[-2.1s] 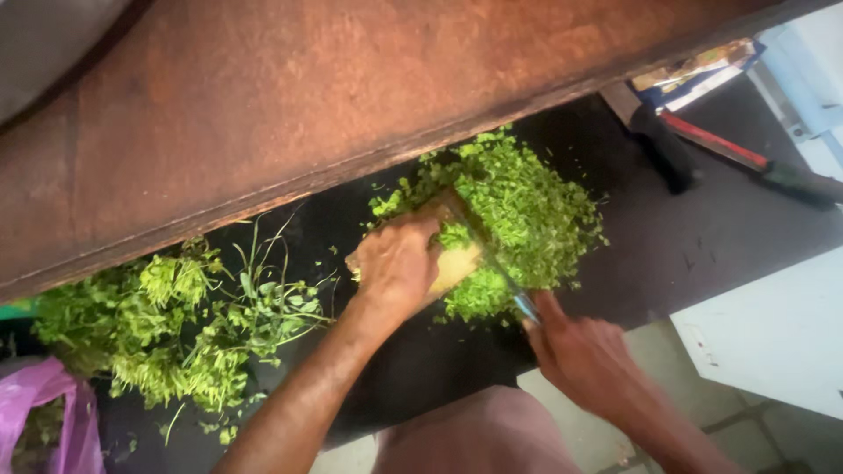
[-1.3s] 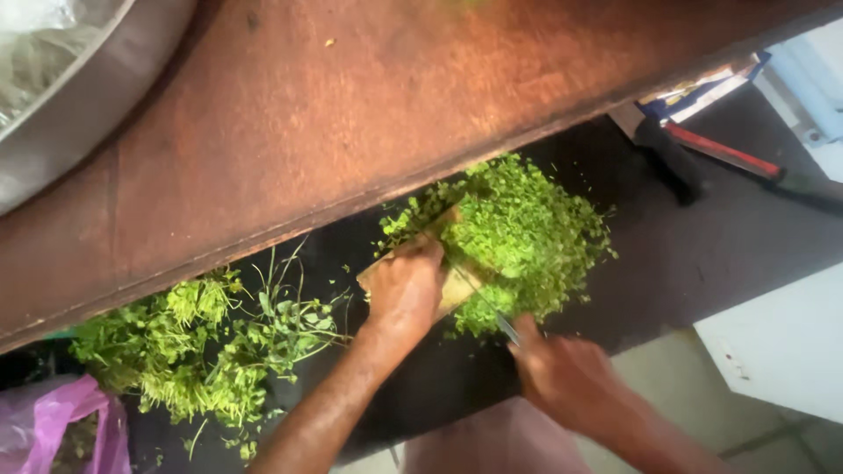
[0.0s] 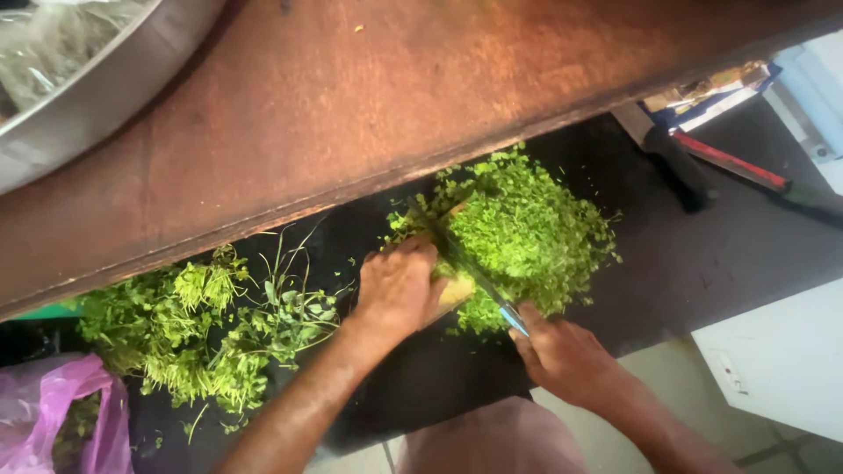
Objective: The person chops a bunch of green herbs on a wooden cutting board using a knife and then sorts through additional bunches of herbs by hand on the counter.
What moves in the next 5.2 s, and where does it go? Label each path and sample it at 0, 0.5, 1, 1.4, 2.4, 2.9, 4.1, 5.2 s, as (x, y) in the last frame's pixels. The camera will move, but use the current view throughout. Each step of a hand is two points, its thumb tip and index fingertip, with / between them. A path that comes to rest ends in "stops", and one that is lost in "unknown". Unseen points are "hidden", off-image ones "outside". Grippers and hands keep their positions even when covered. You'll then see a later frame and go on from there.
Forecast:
knife with light blue handle: (479, 279) (482, 278) (494, 308) (474, 290) (453, 276) (463, 303) (524, 256) (551, 338)
small bunch of herb stems: (443, 266) (446, 265) (453, 263) (448, 259) (448, 275) (444, 273) (273, 322) (239, 390)
left hand: (441, 283)/(430, 254) (447, 286)/(431, 258) (437, 273)/(435, 262) (438, 281)/(433, 261) (439, 284)/(435, 265) (435, 284)/(431, 266) (290, 317)/(271, 301) (193, 427)/(181, 417)
right hand: (519, 337)/(524, 306) (518, 338)/(520, 315) (520, 352)/(523, 318) (504, 335)/(511, 302) (492, 333)/(496, 313) (506, 349)/(513, 318) (563, 316)/(568, 296) (562, 302)/(583, 305)

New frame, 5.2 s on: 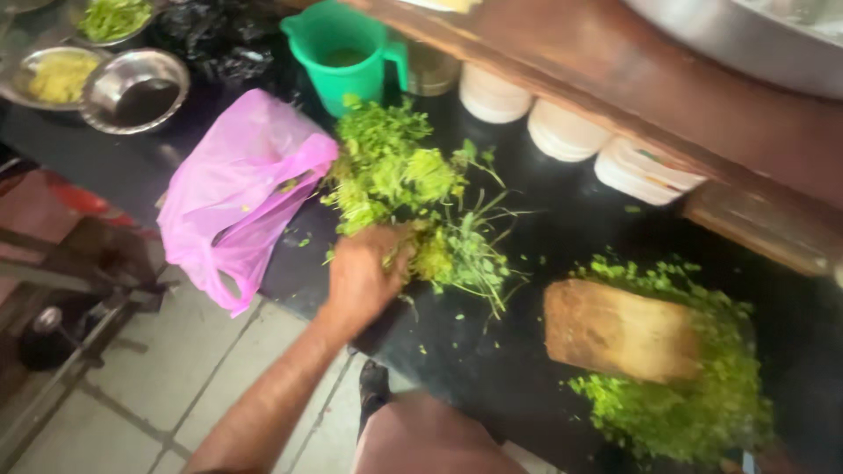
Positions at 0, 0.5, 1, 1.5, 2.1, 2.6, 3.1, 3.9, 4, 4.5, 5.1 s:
knife with light blue handle: (748, 454) (781, 418) stops
small bunch of herb stems: (424, 250) (452, 238) (452, 238) hidden hidden hidden hidden hidden hidden hidden hidden
leafy bunch of coriander: (369, 155) (369, 132) (379, 114) (437, 178) (455, 210) (461, 209) (451, 212) (410, 204) (413, 206) (417, 213) (422, 214)
left hand: (405, 249)/(403, 235) (352, 137)/(339, 114) (363, 116)/(349, 100) (418, 210)/(441, 208) (445, 252)/(447, 247) (450, 264)/(444, 238) (443, 261)/(438, 241) (423, 250)/(422, 224) (427, 251)/(427, 226) (441, 260)/(435, 231) (447, 266)/(440, 241)
right hand: (720, 426)/(737, 446) (687, 430)/(700, 441) (648, 406)/(656, 406) (496, 258)/(502, 234) (510, 254)/(520, 222) (479, 265)/(497, 228) (479, 256)/(495, 214) (461, 255)/(471, 211) (452, 256)/(464, 208) (462, 261)/(472, 203) (458, 259)/(464, 207)

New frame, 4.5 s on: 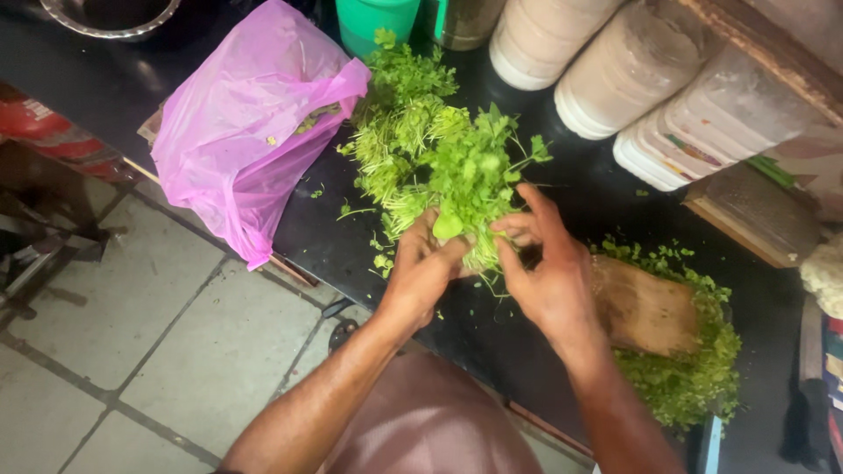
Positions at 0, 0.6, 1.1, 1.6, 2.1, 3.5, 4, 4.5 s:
leafy bunch of coriander: (472, 184) (479, 187) (449, 178) (463, 190) (477, 199) (486, 189) (479, 195) (500, 199)
left hand: (470, 237)/(456, 205) (477, 244)/(468, 217) (450, 219)/(442, 196) (472, 240)/(460, 202) (467, 256)/(461, 218) (478, 247)/(471, 219) (482, 245)/(459, 221) (474, 246)/(463, 229)
right hand: (498, 242)/(525, 184) (491, 238)/(513, 187) (505, 254)/(528, 205) (495, 238)/(510, 192) (514, 239)/(520, 203) (512, 247)/(516, 225) (508, 233)/(537, 194) (518, 214)/(552, 160)

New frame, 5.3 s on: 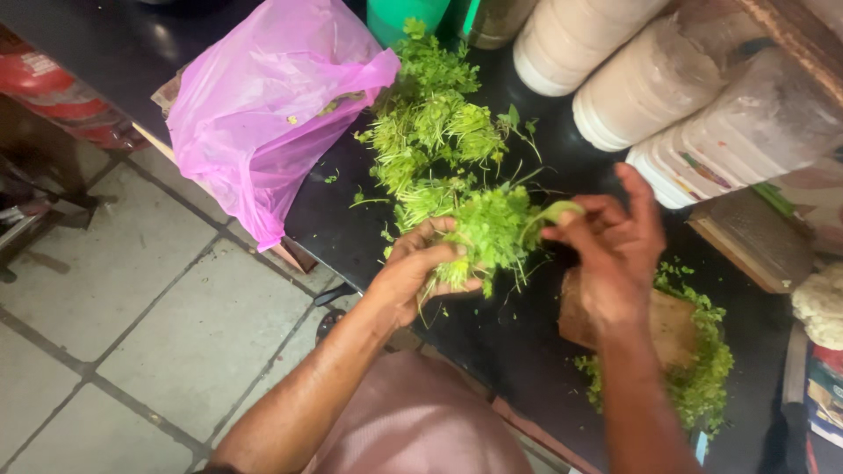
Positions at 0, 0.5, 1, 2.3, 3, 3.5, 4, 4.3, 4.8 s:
leafy bunch of coriander: (490, 234) (476, 219) (488, 234) (486, 230) (480, 231) (477, 227) (459, 217) stops
left hand: (459, 251)/(459, 225) (439, 235)/(448, 212) (459, 253)/(466, 227) (457, 262)/(441, 229) (423, 263)/(428, 224) (419, 258)/(424, 219) (404, 249)/(409, 213) (404, 249)/(410, 212) (411, 247)/(412, 214)
right hand: (567, 217)/(610, 164) (526, 237)/(548, 194) (524, 226)/(549, 179) (515, 254)/(573, 195) (553, 223)/(587, 170) (545, 226)/(570, 174) (570, 222)/(600, 170) (529, 227)/(555, 167) (518, 218)/(530, 173)

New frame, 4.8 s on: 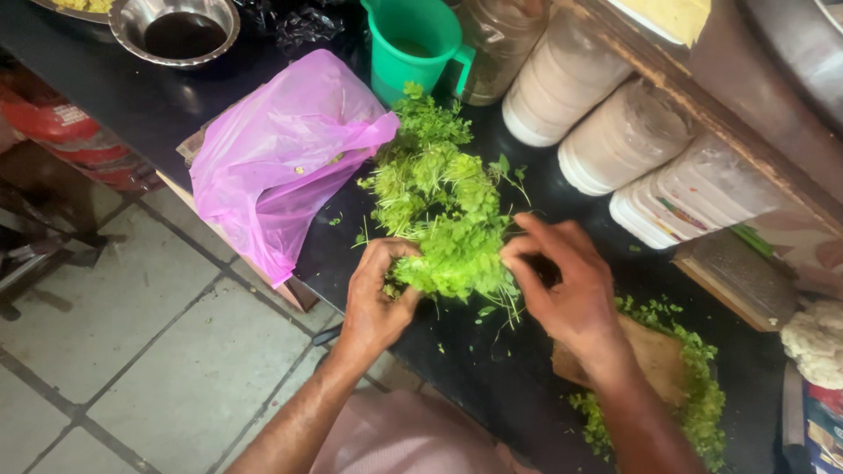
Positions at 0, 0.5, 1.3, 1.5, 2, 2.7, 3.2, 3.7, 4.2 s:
left hand: (411, 286)/(412, 255) (416, 281)/(412, 255) (423, 282)/(405, 254) (429, 284)/(411, 256) (437, 289)/(418, 261) (444, 289)/(426, 263) (447, 289)/(430, 264) (441, 289)/(424, 268) (428, 294)/(410, 275)
right hand: (509, 257)/(517, 218) (528, 254)/(545, 205) (518, 243)/(536, 197) (498, 240)/(523, 181) (480, 243)/(509, 176) (512, 241)/(548, 180) (536, 240)/(577, 183) (537, 235)/(584, 180) (572, 220)/(623, 174)

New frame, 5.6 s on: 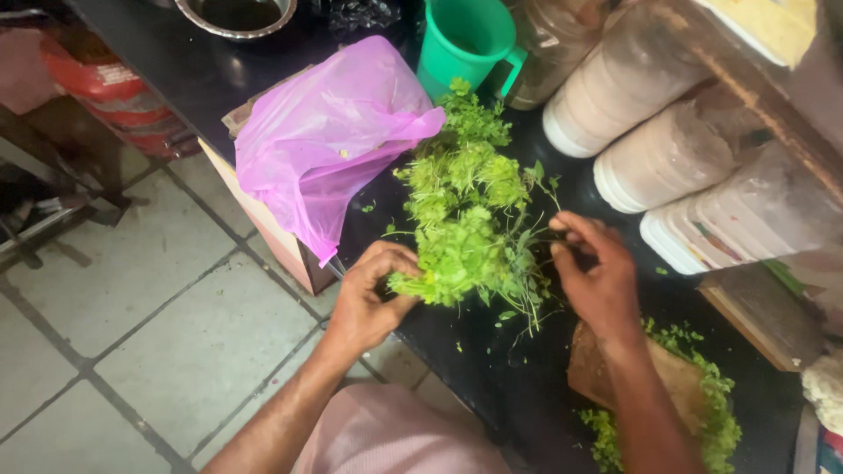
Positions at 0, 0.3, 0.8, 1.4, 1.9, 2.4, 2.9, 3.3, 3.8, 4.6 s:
leafy bunch of coriander: (454, 259) (461, 260) (473, 261) (473, 259) (479, 265) (417, 249) (458, 247) (480, 257) (483, 257) (480, 247)
left hand: (414, 294)/(411, 277) (422, 292)/(420, 275) (429, 297)/(431, 277) (440, 297)/(435, 281) (438, 305)/(439, 289) (390, 288)/(378, 268) (413, 290)/(420, 273) (426, 303)/(440, 287) (445, 297)/(438, 267) (438, 266)/(453, 265)
right hand: (552, 244)/(562, 207) (507, 254)/(502, 237) (529, 246)/(525, 235) (533, 233)/(531, 225) (550, 219)/(546, 213) (590, 216)/(584, 208) (531, 248)/(534, 213) (507, 266)/(502, 247) (514, 261)/(511, 244) (514, 262)/(542, 200)

